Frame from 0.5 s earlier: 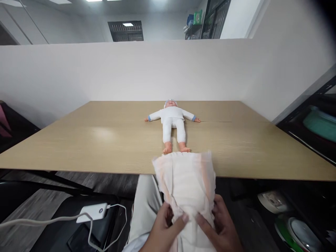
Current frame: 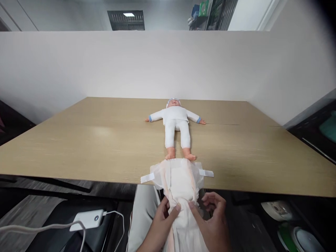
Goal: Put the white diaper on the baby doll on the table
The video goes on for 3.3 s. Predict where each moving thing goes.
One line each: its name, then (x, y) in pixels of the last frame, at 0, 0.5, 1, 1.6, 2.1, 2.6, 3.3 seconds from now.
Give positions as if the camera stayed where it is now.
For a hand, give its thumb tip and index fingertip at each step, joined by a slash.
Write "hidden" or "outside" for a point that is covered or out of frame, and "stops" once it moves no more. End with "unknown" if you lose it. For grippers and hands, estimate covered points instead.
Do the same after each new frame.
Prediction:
white diaper: (183, 204) (182, 199) (177, 191) (180, 177) (178, 158) (175, 139) (175, 139)
baby doll in white outfit: (176, 122) (176, 122) (176, 122) (175, 109) (174, 107) (175, 112) (174, 123)
left hand: (179, 204)/(180, 195) (166, 199)/(167, 199) (171, 149)/(189, 146) (190, 121)/(193, 114) (187, 111)/(189, 106) (186, 126)/(190, 118) (159, 149)/(170, 142)
right hand: (192, 203)/(206, 196) (173, 184)/(170, 165) (173, 184)/(170, 165) (171, 159)/(170, 146) unknown

